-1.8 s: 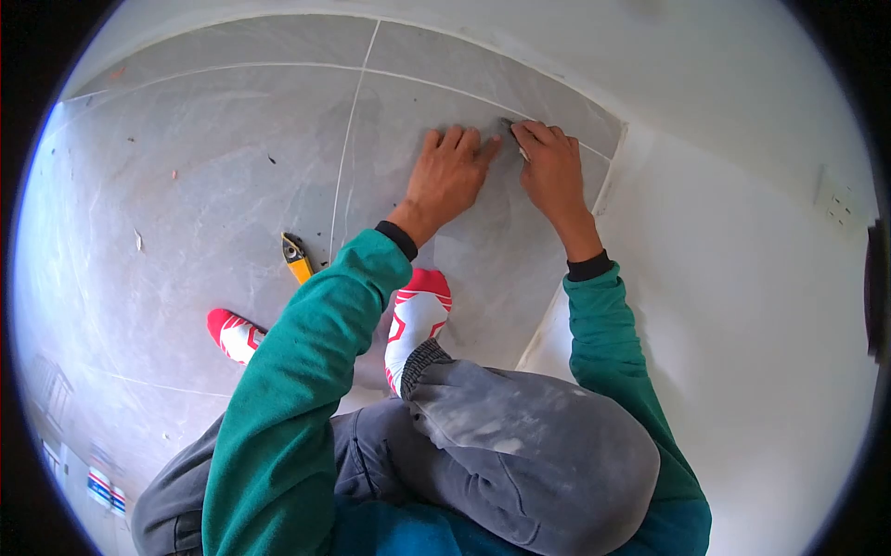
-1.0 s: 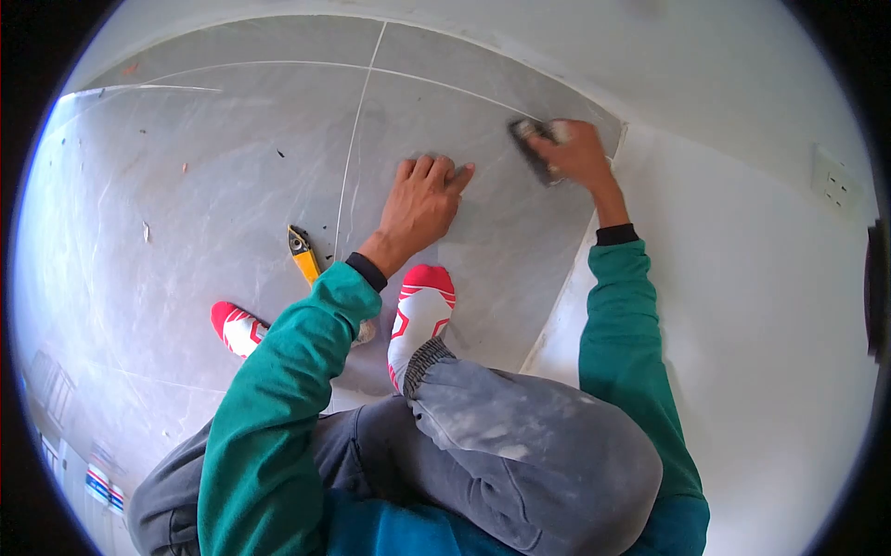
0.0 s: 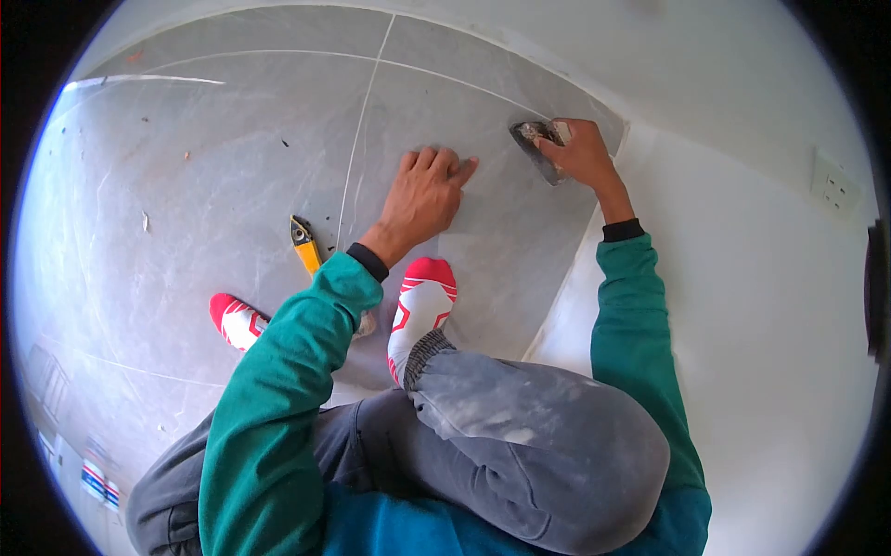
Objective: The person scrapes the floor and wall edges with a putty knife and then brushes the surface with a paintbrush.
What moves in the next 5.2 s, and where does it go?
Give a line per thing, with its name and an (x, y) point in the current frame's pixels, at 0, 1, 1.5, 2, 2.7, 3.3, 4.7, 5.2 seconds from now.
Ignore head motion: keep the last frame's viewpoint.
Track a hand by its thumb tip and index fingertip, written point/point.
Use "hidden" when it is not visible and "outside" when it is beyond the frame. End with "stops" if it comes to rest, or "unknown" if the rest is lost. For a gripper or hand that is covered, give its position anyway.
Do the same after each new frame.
dark wide-blade putty knife: (539, 149) (518, 160) (304, 150) (126, 49) (36, 244) (54, 187) (575, 208) (593, 202)
yellow-handled paintbrush: (309, 256) (309, 256) (309, 256) (506, 178) (588, 152) (429, 219) (358, 309) (358, 309)
left hand: (453, 191)/(473, 163) (469, 234)/(487, 217) (295, 134)/(304, 108) (140, 25)/(156, 6) (54, 272)/(54, 189) (66, 199)/(80, 127) (563, 187)/(549, 162) (525, 180)/(547, 147)
right hand: (539, 138)/(550, 126) (518, 142)/(529, 141) (357, 255)/(391, 189) (454, 193)/(463, 186) (569, 159)/(581, 154) (430, 219)/(444, 201) (576, 206)/(562, 191) (596, 203)/(597, 197)

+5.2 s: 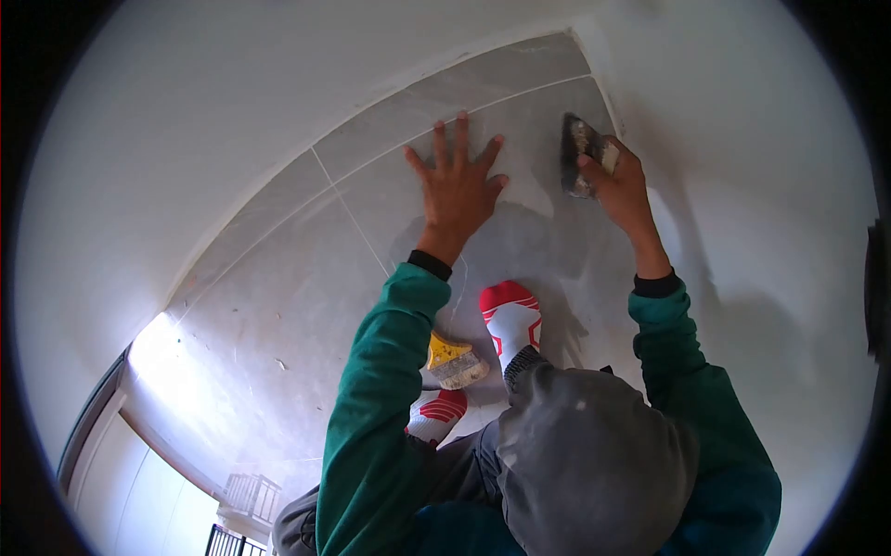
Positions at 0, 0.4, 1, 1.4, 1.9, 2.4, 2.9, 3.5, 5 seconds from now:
dark wide-blade putty knife: (582, 153) (542, 138) (525, 145) (523, 148) (501, 135) (501, 133) (538, 144) (237, 333) (272, 437)
yellow-handled paintbrush: (447, 354) (447, 354) (447, 354) (447, 354) (447, 354) (447, 354) (447, 354) (424, 355) (208, 355)
left hand: (508, 182)/(502, 140) (495, 214)/(482, 170) unknown
right hand: (582, 154)/(586, 143) (540, 130)/(552, 122) (524, 142)/(536, 128) (519, 143)/(530, 124) (499, 142)/(507, 120) (499, 135)/(502, 109) (549, 143)/(545, 131) (438, 372)/(420, 332) (206, 339)/(192, 348)

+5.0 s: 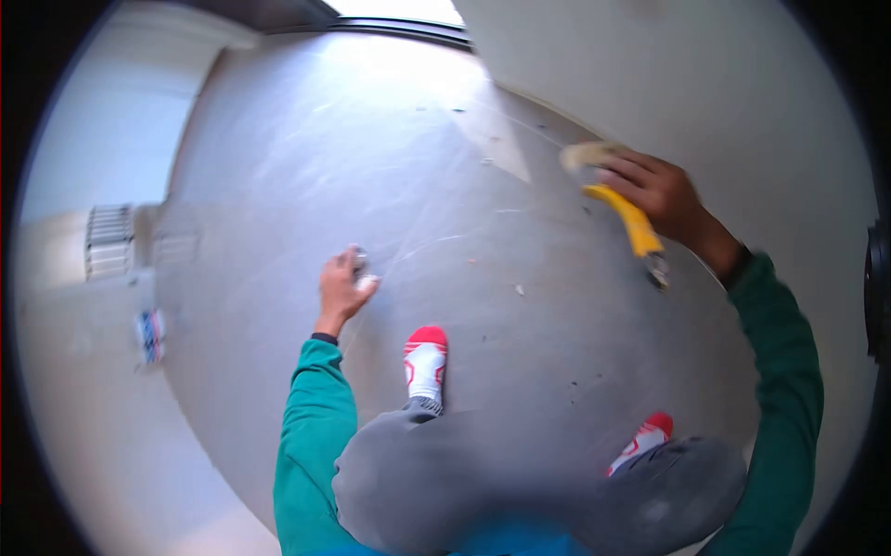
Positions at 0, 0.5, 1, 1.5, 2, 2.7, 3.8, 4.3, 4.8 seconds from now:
dark wide-blade putty knife: (361, 267) (345, 238) (344, 239) (345, 238) (344, 239) (289, 221) (270, 197) stops
yellow-handled paintbrush: (624, 211) (569, 158) (498, 97) (687, 241) (644, 280) (378, 190) hidden hidden hidden
black-framed sliding glass door: hidden (270, 7) (270, 7) (270, 7) (270, 7) (270, 7) (270, 7) outside outside
left hand: (376, 280)/(354, 246) (364, 239)/(333, 220) (362, 241)/(330, 221) (364, 239)/(331, 221) (367, 240)/(334, 223) (304, 223)/(277, 208) (278, 196)/(258, 195) stops
right hand: (618, 195)/(606, 175) (571, 155)/(566, 137) (496, 113)/(497, 96) (659, 226)/(669, 238) (620, 266)/(635, 271) (366, 208)/(382, 196) outside outside outside

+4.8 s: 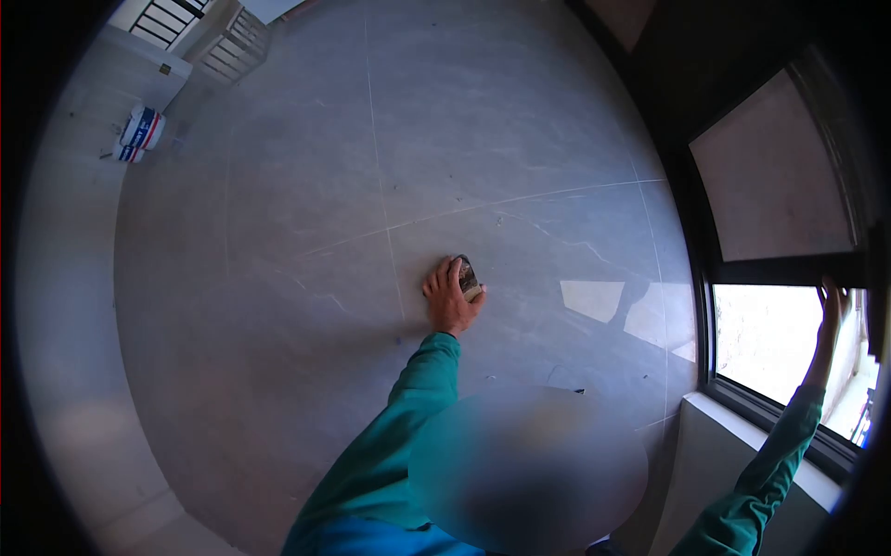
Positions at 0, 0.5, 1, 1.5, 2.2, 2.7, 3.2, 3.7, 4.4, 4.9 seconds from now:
black-framed sliding glass door: (773, 174) (799, 260) (760, 232) (771, 242) (805, 240) (815, 229) (800, 235) (819, 249) (806, 260) (748, 194)
right hand: (829, 277)/(834, 272) (828, 370)/(824, 398) (825, 388)/(831, 374) (822, 375)/(825, 356) (812, 374)/(814, 368) (808, 389)/(810, 389) (808, 391)/(812, 385) (805, 394)/(809, 389) (822, 357)/(821, 331) (827, 282)/(824, 261)

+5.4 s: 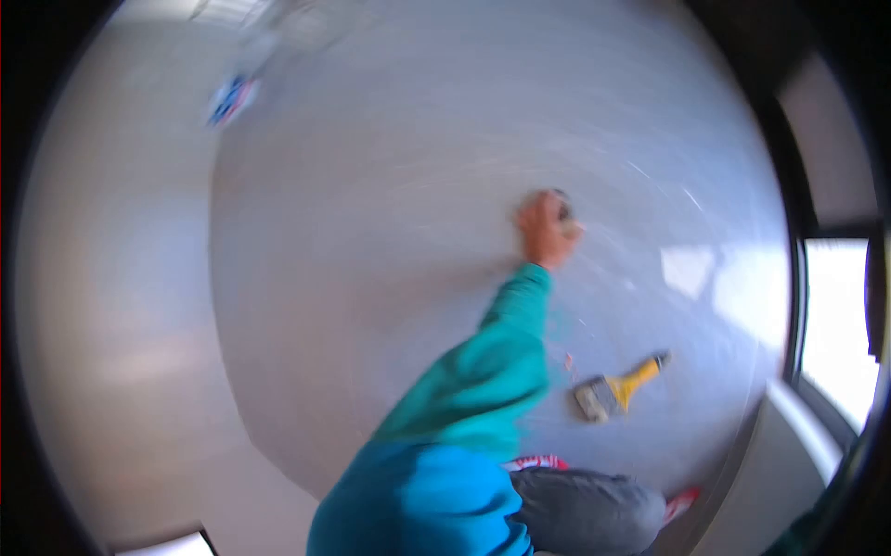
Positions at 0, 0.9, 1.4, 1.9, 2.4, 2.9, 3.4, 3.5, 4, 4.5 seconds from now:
dark wide-blade putty knife: (560, 212) (565, 224) (587, 237) (677, 451) (630, 532) outside (635, 547) (636, 555) (640, 554) (644, 550)
yellow-handled paintbrush: (621, 388) (621, 388) (624, 396) outside outside (626, 551) outside outside outside outside

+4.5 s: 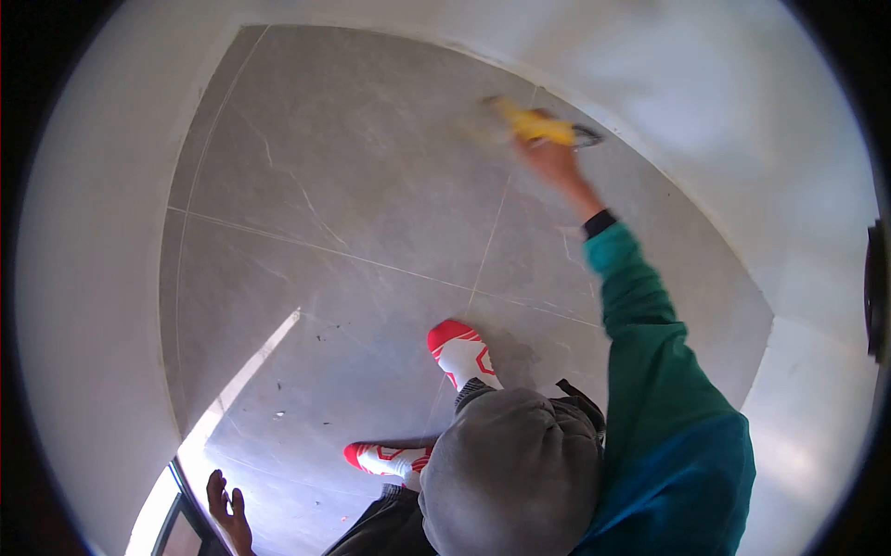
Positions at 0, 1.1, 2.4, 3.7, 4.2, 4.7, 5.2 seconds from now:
yellow-handled paintbrush: (539, 126) (590, 153) (532, 272) (490, 275) (321, 419) (315, 277) (351, 103)
right hand: (506, 139)/(513, 123) (559, 160)/(568, 171) (509, 257)/(527, 228) (486, 266)/(466, 244) (340, 407)/(317, 389) (329, 274)/(321, 256) (317, 112)/(322, 95)

